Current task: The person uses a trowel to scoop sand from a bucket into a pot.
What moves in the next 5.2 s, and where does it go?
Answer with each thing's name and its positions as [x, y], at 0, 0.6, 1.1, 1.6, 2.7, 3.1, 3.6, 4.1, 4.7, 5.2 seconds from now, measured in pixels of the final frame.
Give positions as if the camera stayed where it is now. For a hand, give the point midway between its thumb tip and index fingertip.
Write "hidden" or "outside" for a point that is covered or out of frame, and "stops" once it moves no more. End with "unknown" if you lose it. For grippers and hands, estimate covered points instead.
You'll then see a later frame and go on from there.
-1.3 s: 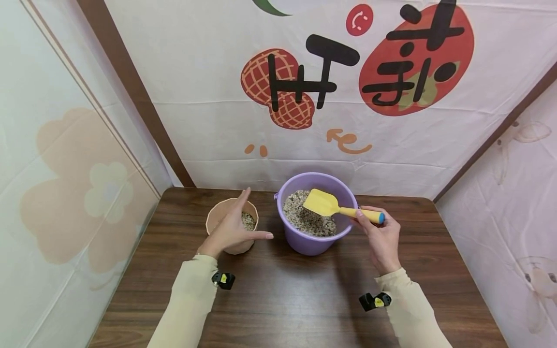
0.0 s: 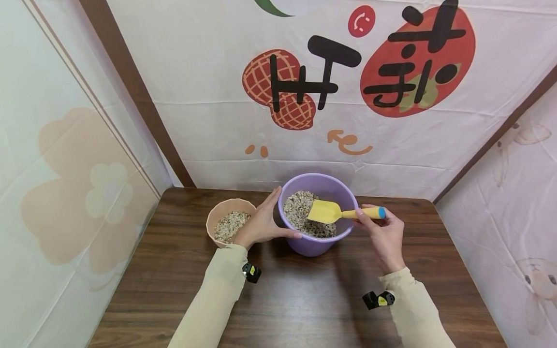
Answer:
yellow trowel with blue tip: [345, 215] [338, 217] [336, 215] [331, 212] [324, 207] [323, 209] [325, 207] [332, 205] [341, 209] [343, 210]
right hand: [347, 209] [333, 208] [331, 207] [328, 203] [323, 201] [323, 204] [329, 203] [340, 203] [350, 208] [351, 209]

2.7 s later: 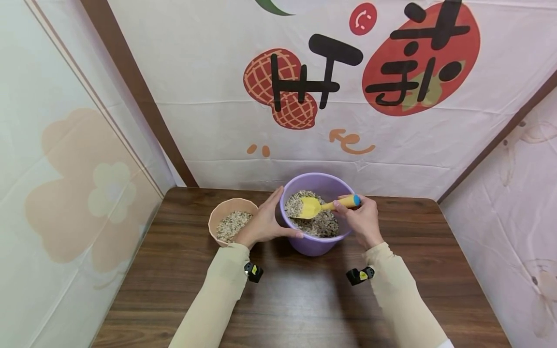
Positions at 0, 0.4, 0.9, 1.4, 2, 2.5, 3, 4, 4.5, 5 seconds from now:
yellow trowel with blue tip: [326, 207] [325, 208] [327, 206] [334, 205] [343, 209] [344, 210] [344, 210] [343, 210] [335, 210] [293, 212]
right hand: [325, 200] [325, 203] [331, 202] [342, 203] [352, 208] [353, 209] [352, 209] [352, 209] [344, 208] [300, 208]

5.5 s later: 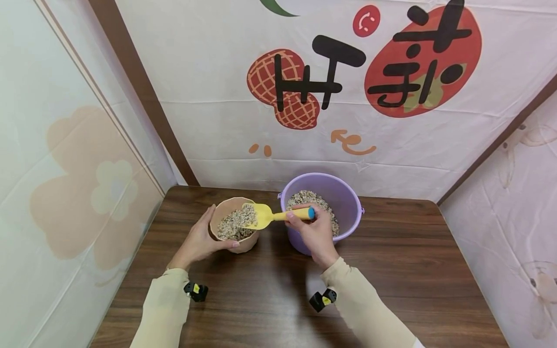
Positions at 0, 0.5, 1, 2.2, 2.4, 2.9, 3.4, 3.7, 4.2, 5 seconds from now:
yellow trowel with blue tip: [277, 217] [272, 219] [276, 219] [306, 199] [321, 195] [343, 199] [347, 206] stops
right hand: [277, 212] [269, 214] [270, 215] [311, 197] [329, 195] [349, 198] [351, 204] stops

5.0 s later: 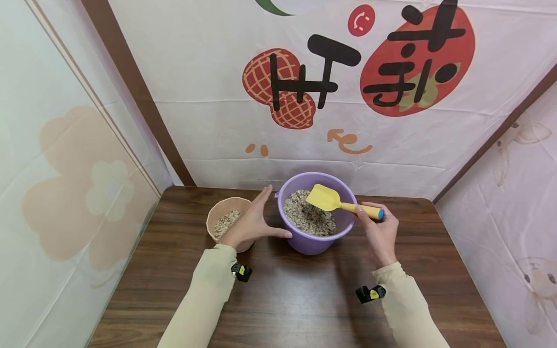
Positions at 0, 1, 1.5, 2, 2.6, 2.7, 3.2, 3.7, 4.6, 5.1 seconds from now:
yellow trowel with blue tip: [343, 205] [344, 210] [344, 214] [343, 216] [338, 216] [337, 215] [332, 213] [329, 208] [322, 202] [323, 208]
right hand: [347, 204] [345, 203] [340, 204] [339, 204] [330, 208] [330, 207] [329, 203] [327, 198] [323, 194] [324, 204]

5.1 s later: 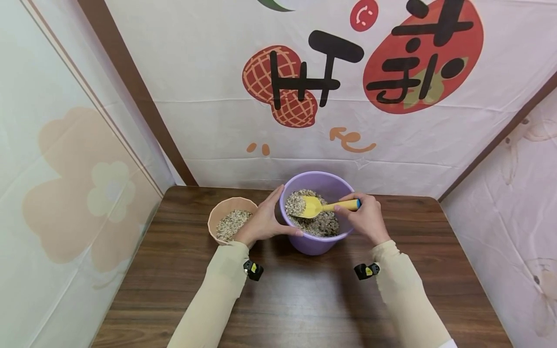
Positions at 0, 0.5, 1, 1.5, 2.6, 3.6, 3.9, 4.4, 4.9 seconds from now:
yellow trowel with blue tip: [326, 208] [326, 206] [328, 203] [337, 201] [348, 206] [337, 207] [326, 206] [283, 211] [262, 216]
right hand: [326, 205] [326, 201] [334, 200] [346, 201] [357, 207] [346, 207] [333, 205] [288, 207] [261, 210]

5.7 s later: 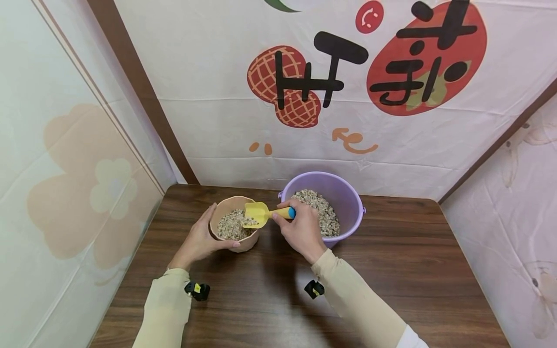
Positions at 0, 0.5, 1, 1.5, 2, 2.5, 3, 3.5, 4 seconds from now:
yellow trowel with blue tip: [271, 214] [274, 212] [280, 210] [295, 205] [322, 202] [344, 200] [374, 201] [404, 207] [412, 222]
right hand: [264, 210] [266, 211] [278, 210] [300, 205] [328, 201] [352, 202] [385, 206] [415, 215] [419, 227]

